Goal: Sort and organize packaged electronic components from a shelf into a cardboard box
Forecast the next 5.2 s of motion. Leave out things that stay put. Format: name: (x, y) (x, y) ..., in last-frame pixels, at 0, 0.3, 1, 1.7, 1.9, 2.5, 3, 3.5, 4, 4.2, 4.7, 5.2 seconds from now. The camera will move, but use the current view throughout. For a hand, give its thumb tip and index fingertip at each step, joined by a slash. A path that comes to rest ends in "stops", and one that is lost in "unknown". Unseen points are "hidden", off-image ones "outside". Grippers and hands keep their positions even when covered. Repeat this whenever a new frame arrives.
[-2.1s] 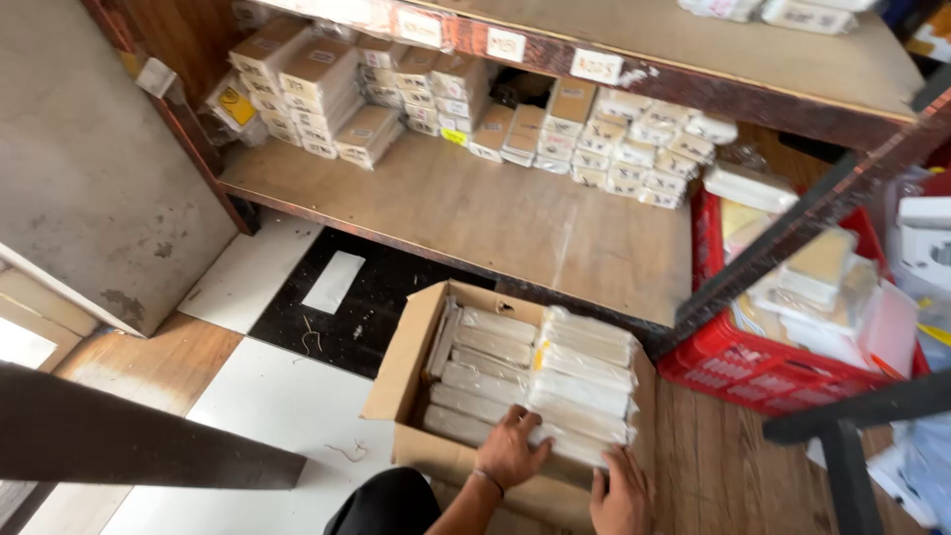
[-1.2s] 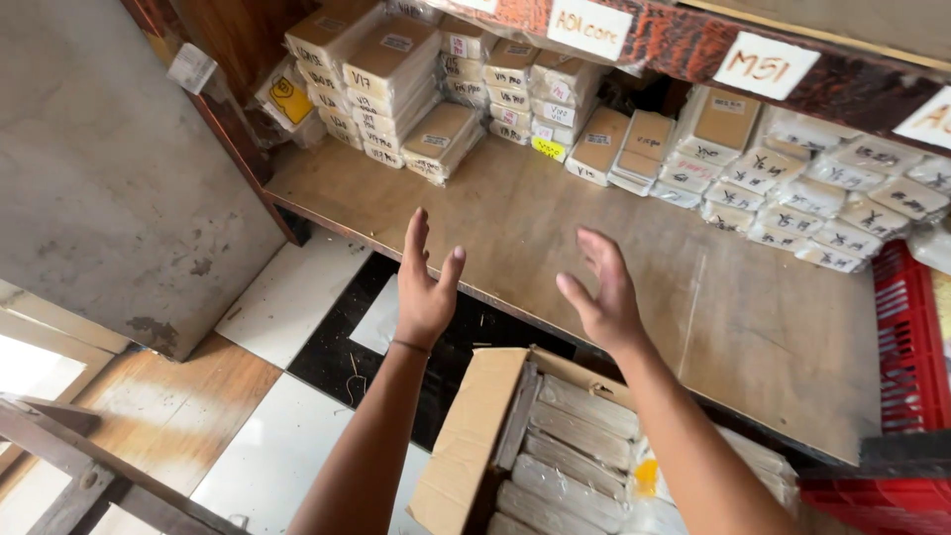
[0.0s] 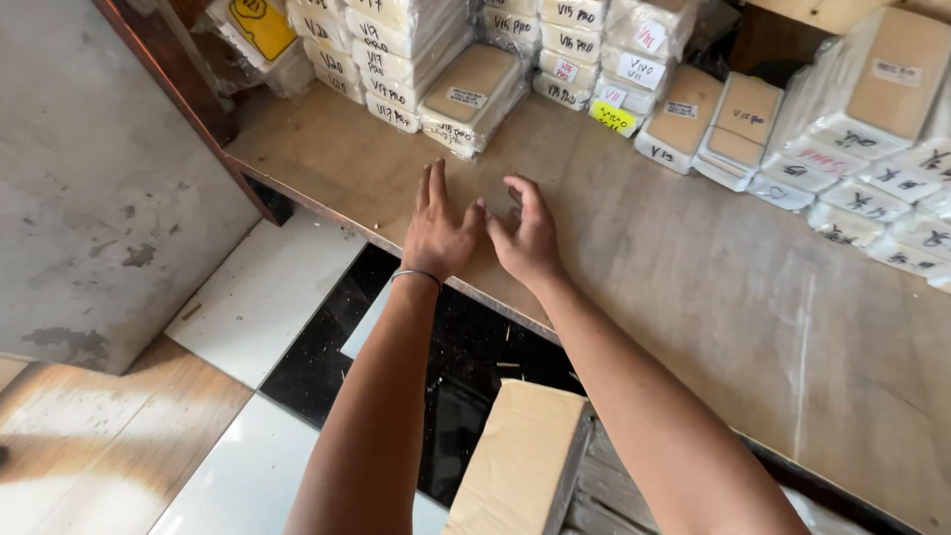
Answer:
plastic-wrapped tan pack marked V15 PRO: (471, 85) (471, 85) (482, 100) (488, 102) (483, 127) (548, 319) outside hidden hidden hidden hidden hidden
left hand: (481, 207)/(438, 160) (474, 164)/(419, 119) (478, 150)/(433, 111) (476, 169)/(467, 130) (480, 191)/(468, 167) (556, 386)/(530, 344) outside unknown
right hand: (485, 217)/(506, 180) (486, 176)/(500, 137) (486, 156)/(495, 122) (494, 149)/(501, 146) (497, 175)/(506, 168) (586, 388)/(600, 374) outside unknown

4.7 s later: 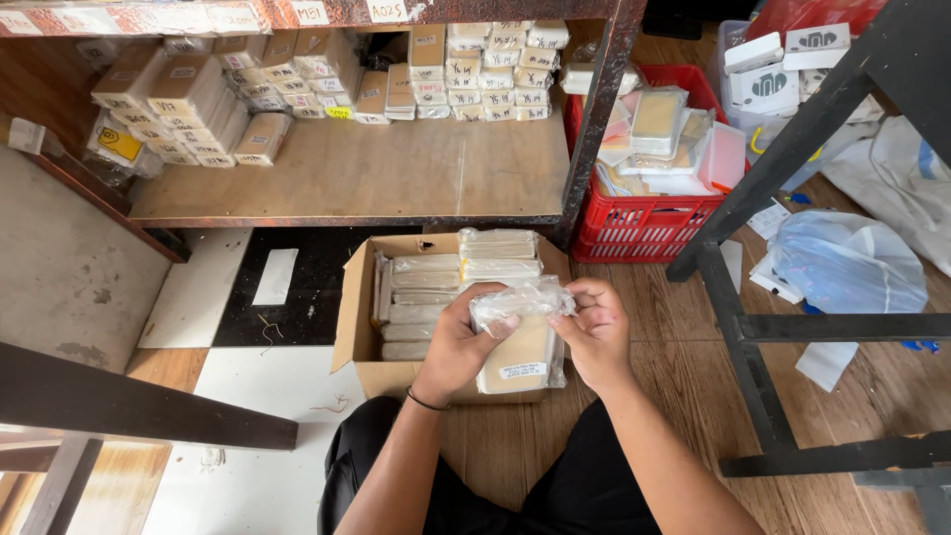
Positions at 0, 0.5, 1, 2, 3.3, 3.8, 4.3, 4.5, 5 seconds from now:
plastic-wrapped tan pack marked V15 PRO: (519, 337) (523, 353) (524, 357) (528, 379) (508, 354) (517, 351) (513, 330) (497, 300) (509, 303)
left hand: (517, 326)/(513, 300) (516, 327)/(516, 319) (499, 311)/(502, 341) (513, 339)/(525, 327) (475, 362)/(495, 332) (496, 346)/(503, 313) (484, 325)/(485, 291) (449, 296)/(444, 270) (455, 323)/(451, 259)
right hand: (551, 319)/(574, 293) (549, 314)/(566, 291) (550, 308)/(566, 292) (537, 324)/(552, 283) (521, 327)/(526, 283) (530, 334)/(538, 290) (542, 331)/(541, 287) (557, 318)/(561, 283) (562, 308)/(574, 261)

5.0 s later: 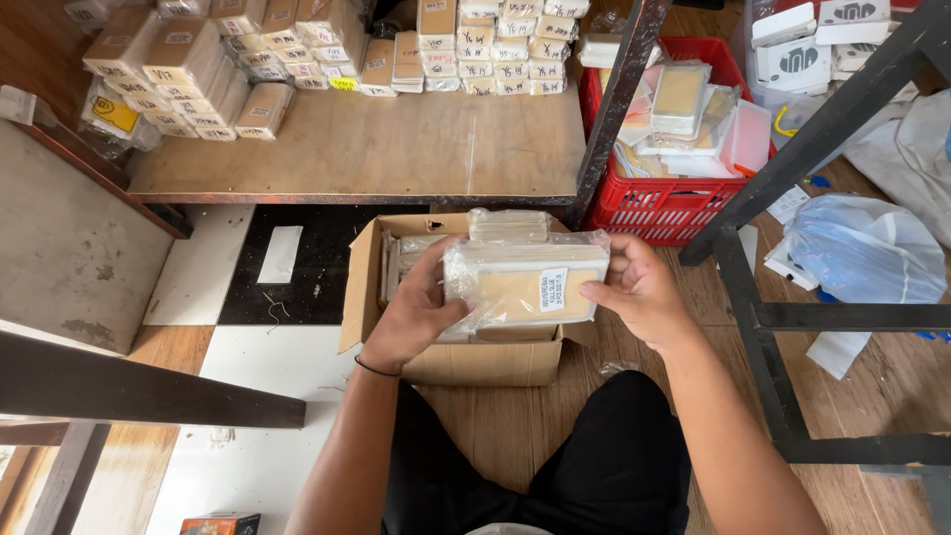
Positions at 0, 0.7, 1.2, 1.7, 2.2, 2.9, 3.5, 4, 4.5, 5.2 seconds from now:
plastic-wrapped tan pack marked V15 PRO: (525, 284) (526, 293) (521, 329) (525, 344) (525, 344) (522, 351) (522, 350) (522, 347) (523, 341) (518, 339)
left hand: (468, 304)/(464, 236) (462, 315)/(481, 274) (466, 330)/(479, 318) (476, 340)/(486, 331) (483, 356)/(490, 330) (501, 353)/(491, 335) (504, 353)/(491, 334) (505, 351)/(490, 336) (505, 359)/(493, 332) (471, 317)/(435, 266)
right hand: (580, 290)/(594, 239) (563, 307)/(567, 253) (549, 337)/(539, 305) (551, 346)/(541, 319) (551, 346)/(543, 320) (543, 353)/(543, 335) (548, 345)/(548, 327) (548, 346)/(552, 326) (555, 359)/(556, 336) (577, 327)/(598, 287)

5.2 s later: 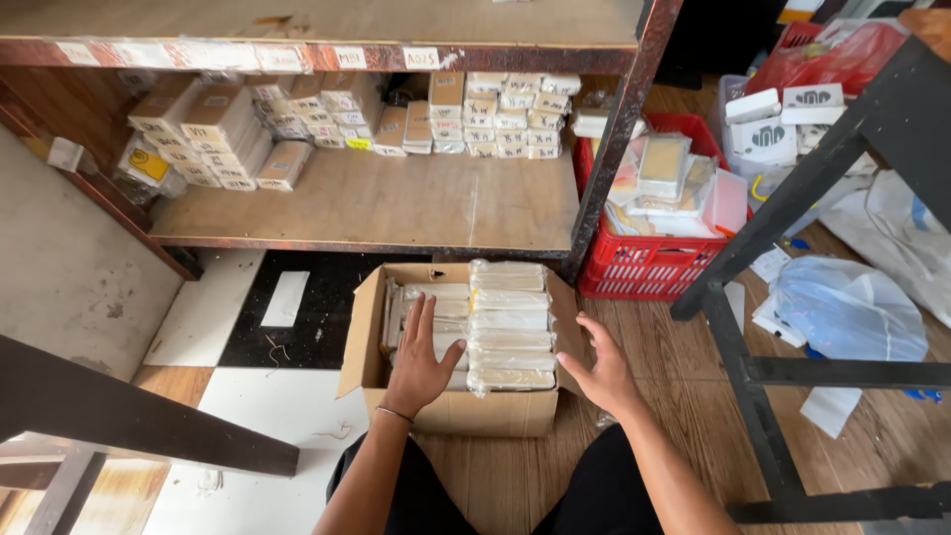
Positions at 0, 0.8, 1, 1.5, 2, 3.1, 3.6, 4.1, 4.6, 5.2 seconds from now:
plastic-wrapped tan V17 pack with yellow end: (214, 110) (214, 110) (214, 110) (214, 110) (214, 110) (214, 110) (214, 110) (224, 118) (230, 121) (314, 227)
left hand: (464, 344)/(432, 297) (465, 341)/(429, 290) (451, 344)/(413, 294) (382, 332)/(335, 292) (320, 301)/(272, 269) (229, 156)/(192, 141) (194, 116)/(158, 103) (197, 108)/(187, 111) (203, 130)/(204, 138) (301, 229)/(287, 227)
right hand: (561, 357)/(580, 320) (545, 352)/(558, 307) (516, 349)/(527, 303) (446, 344)/(449, 292) (397, 307)/(399, 260) (270, 155)/(280, 136) (219, 104)/(226, 100) (218, 101)/(226, 94) (230, 124)/(240, 116) (323, 236)/(332, 218)

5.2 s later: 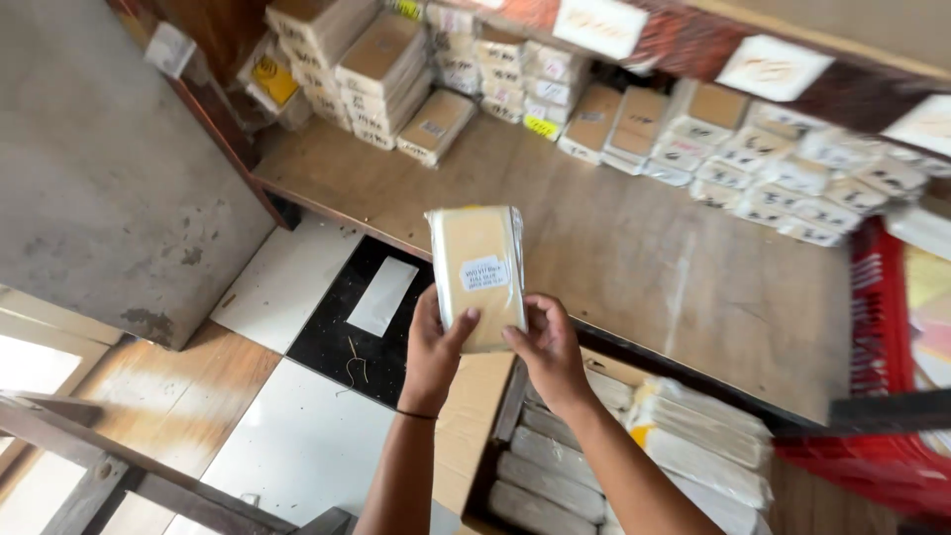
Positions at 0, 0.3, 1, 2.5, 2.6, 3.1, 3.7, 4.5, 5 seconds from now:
plastic-wrapped tan V17 pack with yellow end: (478, 276) (547, 355) outside outside outside outside outside outside outside
left hand: (476, 312)/(451, 284) (542, 406)/(505, 354) outside/(626, 531) outside outside outside outside outside outside
right hand: (503, 330)/(521, 298) (575, 426)/(598, 384) outside outside outside outside outside outside outside

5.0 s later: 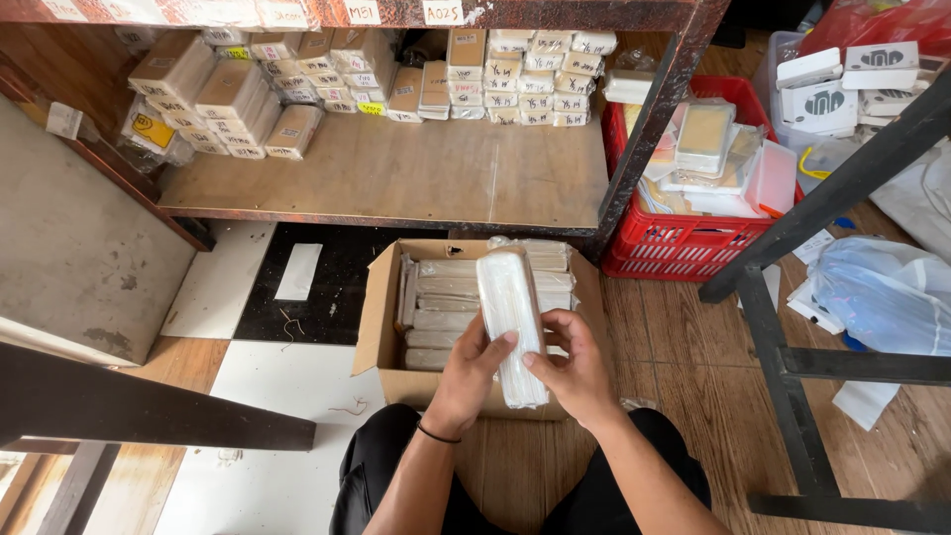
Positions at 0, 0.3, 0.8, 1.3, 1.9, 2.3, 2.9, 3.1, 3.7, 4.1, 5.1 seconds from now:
plastic-wrapped tan V17 pack with yellow end: (511, 328) (502, 320) (515, 317) (519, 338) (495, 323) (458, 294) (446, 253) (451, 250) (459, 248) stops
left hand: (511, 340)/(503, 311) (489, 323)/(490, 310) (481, 329)/(481, 303) (473, 314)/(468, 302) (459, 333)/(446, 295) (423, 309)/(424, 276) (418, 267)/(416, 238) (425, 264)/(423, 236) (429, 260)/(428, 232) (429, 265)/(428, 231) (431, 268)/(430, 234)
right hand: (523, 359)/(541, 320) (514, 374)/(532, 322) (582, 322)/(579, 309) (562, 333)/(577, 289) (532, 331)/(546, 281) (485, 311)/(490, 272) (472, 266)/(466, 238) (477, 263)/(471, 238) stops

